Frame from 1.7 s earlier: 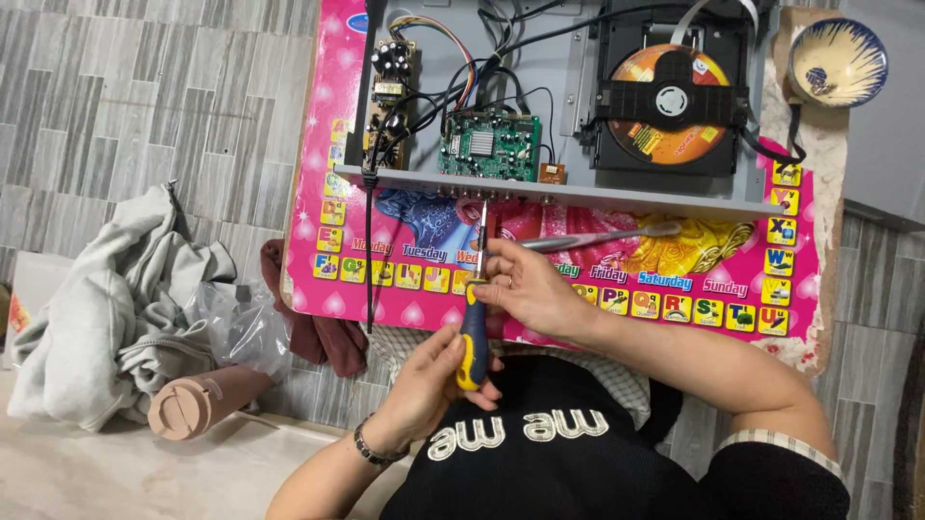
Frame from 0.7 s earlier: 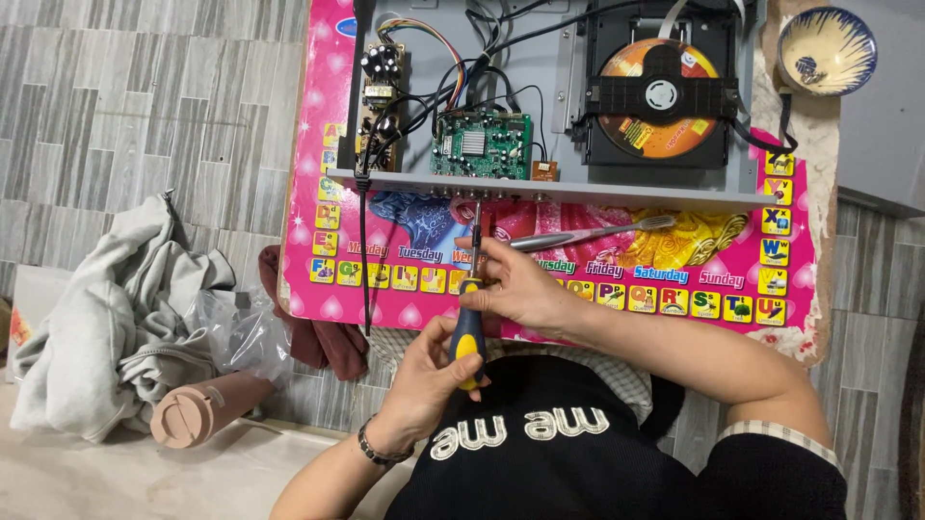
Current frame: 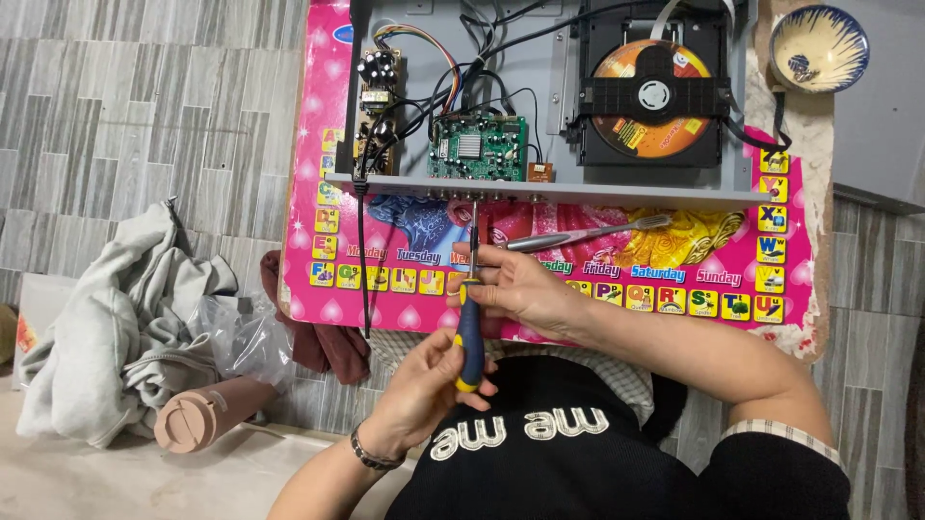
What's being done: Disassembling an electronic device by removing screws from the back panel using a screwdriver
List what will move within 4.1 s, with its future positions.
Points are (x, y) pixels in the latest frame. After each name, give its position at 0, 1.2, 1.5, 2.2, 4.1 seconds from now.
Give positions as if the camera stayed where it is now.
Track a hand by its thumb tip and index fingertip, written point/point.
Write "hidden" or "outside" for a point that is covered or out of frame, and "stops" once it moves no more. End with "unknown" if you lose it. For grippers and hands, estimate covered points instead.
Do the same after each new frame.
left hand: (459, 351)/(476, 343) (456, 344)/(491, 347) (481, 371)/(482, 344) (470, 354)/(491, 332) (209, 300)/(207, 273)

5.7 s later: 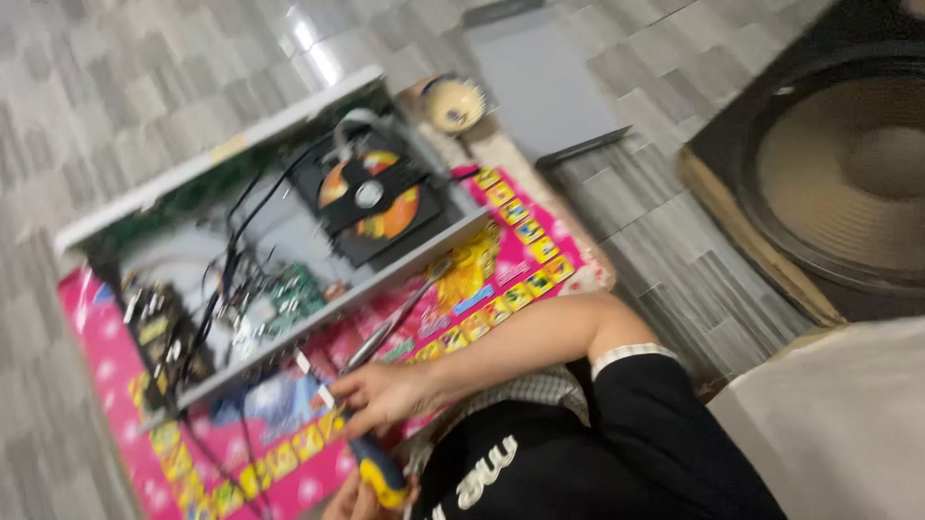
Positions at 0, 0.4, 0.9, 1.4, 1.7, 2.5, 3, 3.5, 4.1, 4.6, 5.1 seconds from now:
blue and yellow screwdriver: (358, 442) (357, 437) (360, 439) (355, 444) (327, 457) (333, 450) (319, 452) (323, 450) (325, 456) (330, 454) (339, 449)
left hand: (370, 489)/(382, 461) (364, 486)/(390, 449) (375, 487)/(383, 456) (366, 490)/(379, 452) (324, 504)/(324, 469) (378, 467)/(321, 452) (344, 473)/(316, 448) (343, 470)/(342, 449) (337, 489)/(327, 461) (379, 470)/(307, 464) (358, 479)/(351, 455)
right hand: (345, 435)/(314, 408) (349, 430)/(317, 408) (353, 431)/(323, 410) (360, 408)/(348, 404) (302, 348)/(281, 342) (296, 350)/(281, 356) (295, 349)/(281, 355) (299, 352)/(280, 353) (310, 463)/(306, 465) (320, 448)/(313, 454) (327, 453)/(319, 455)

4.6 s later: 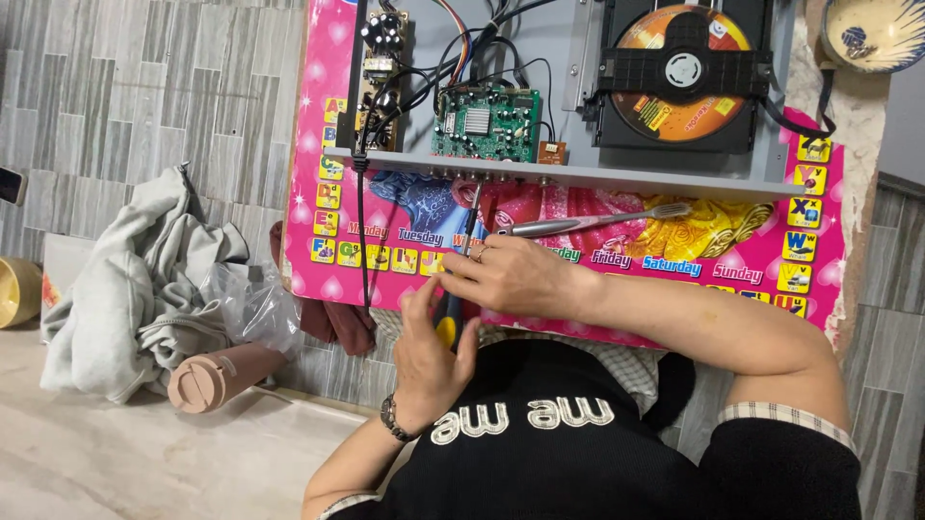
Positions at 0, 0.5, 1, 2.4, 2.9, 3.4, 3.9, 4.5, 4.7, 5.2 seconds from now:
left hand: (481, 324)/(432, 274) (461, 317)/(464, 291) (435, 304)/(451, 282) (466, 304)/(445, 275) (469, 303)/(451, 276) (435, 307)/(442, 283) (474, 311)/(455, 280) (462, 319)/(451, 287) (434, 310)/(446, 286) (451, 307)/(444, 276)
right hand: (454, 273)/(444, 272) (455, 281)/(446, 275) (458, 295)/(448, 274) (508, 167)/(479, 163) (470, 259)/(437, 260) (468, 231)/(445, 241) (513, 161)/(491, 169) (460, 269)/(454, 275) (455, 271)/(452, 272) (505, 166)/(485, 165)

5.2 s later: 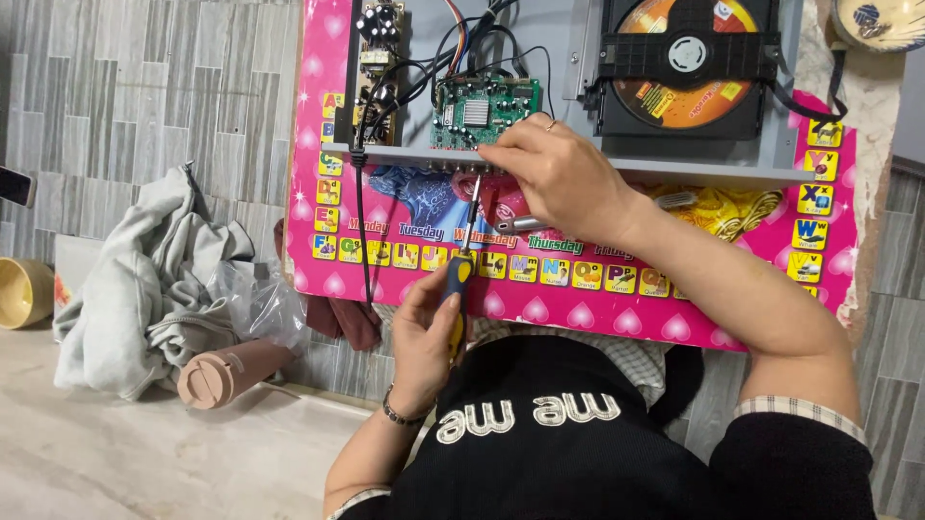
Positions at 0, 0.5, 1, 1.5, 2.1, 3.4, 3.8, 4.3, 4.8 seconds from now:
left hand: (457, 302)/(449, 271) (480, 296)/(458, 263) (438, 300)/(449, 272) (477, 305)/(455, 267) (443, 305)/(468, 304) (455, 291)/(449, 267) (472, 296)/(452, 262) (439, 304)/(445, 277) (436, 295)/(450, 290)
right hand: (509, 157)/(488, 157) (464, 254)/(442, 251) (472, 213)/(459, 188) (492, 173)/(482, 161) (468, 261)/(450, 253) (512, 155)/(504, 153) (514, 149)/(492, 146) (455, 280)/(437, 277) (509, 161)/(496, 158)

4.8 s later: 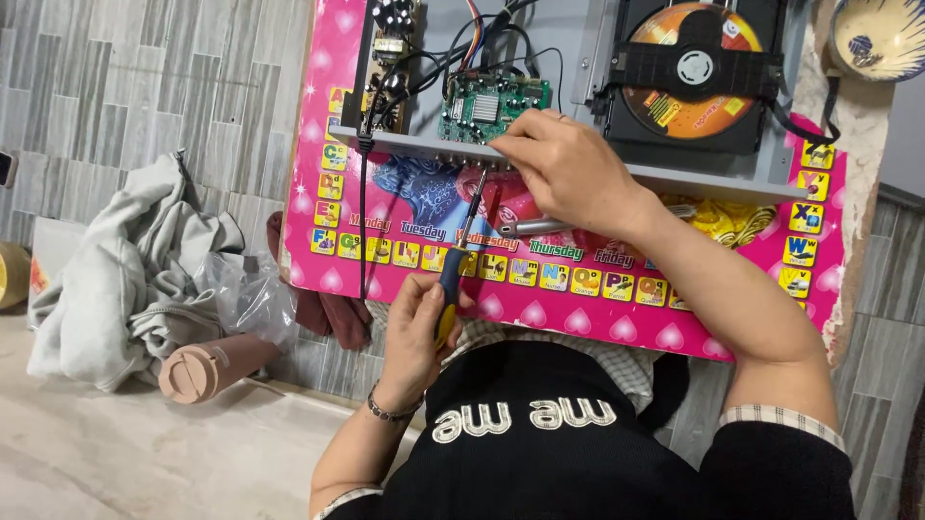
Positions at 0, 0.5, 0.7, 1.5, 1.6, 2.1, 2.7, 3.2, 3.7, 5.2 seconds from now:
blue and yellow screwdriver: (454, 266) (459, 264) (458, 264) (452, 262) (452, 265) (459, 264) (459, 264) (465, 262) (445, 281) (318, 188)
left hand: (432, 287)/(445, 283) (473, 297)/(450, 273) (455, 297)/(440, 271) (462, 303)/(439, 254) (445, 290)/(443, 255) (475, 289)/(453, 246) (466, 284)/(452, 246) (472, 283)/(458, 242) (447, 315)/(438, 266) (372, 215)/(332, 174)
right hand: (512, 155)/(498, 152) (511, 153)/(498, 149) (512, 154)/(498, 152) (513, 152)/(499, 151) (514, 152)/(499, 151) (516, 153)/(500, 153) (515, 152)/(499, 152) (516, 154)/(498, 153) (518, 152)/(501, 144) (881, 63)/(877, 51)

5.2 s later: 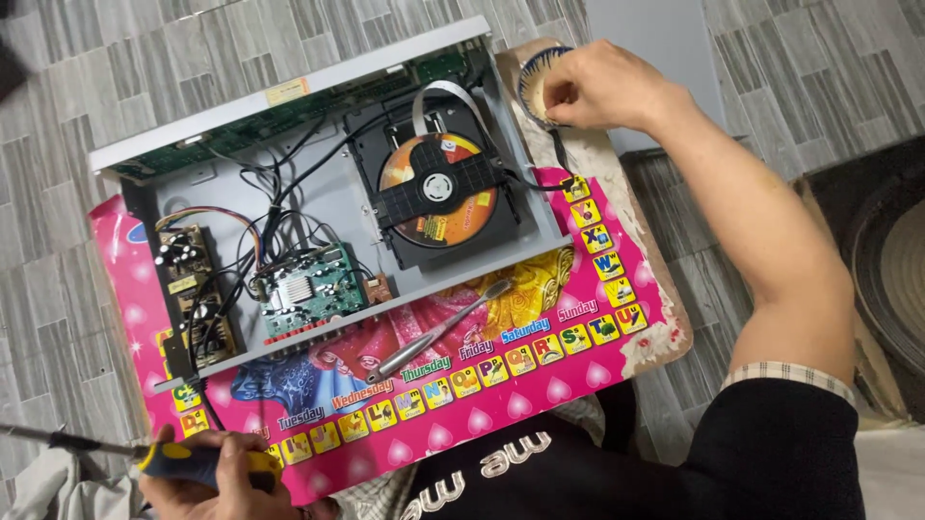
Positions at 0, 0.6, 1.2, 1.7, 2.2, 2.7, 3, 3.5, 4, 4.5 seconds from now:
blue and yellow screwdriver: (156, 458) (374, 430) (425, 434) (418, 441) (402, 427) (399, 424) stops
left hand: (228, 445)/(167, 434) (386, 465)/(374, 410) (430, 473)/(427, 430) (429, 477)/(423, 430) (416, 454)/(400, 416) (412, 448)/(397, 406) (411, 450)/(398, 406) (411, 450)/(399, 406) stops
right hand: (563, 112)/(555, 106) (504, 178)/(497, 167) (447, 320)/(437, 323) (440, 342)/(427, 340) (425, 336)/(410, 338) (427, 343)/(410, 344) (428, 344)/(413, 344) (437, 340)/(421, 341) (436, 338)/(421, 340) (433, 337)/(420, 333)

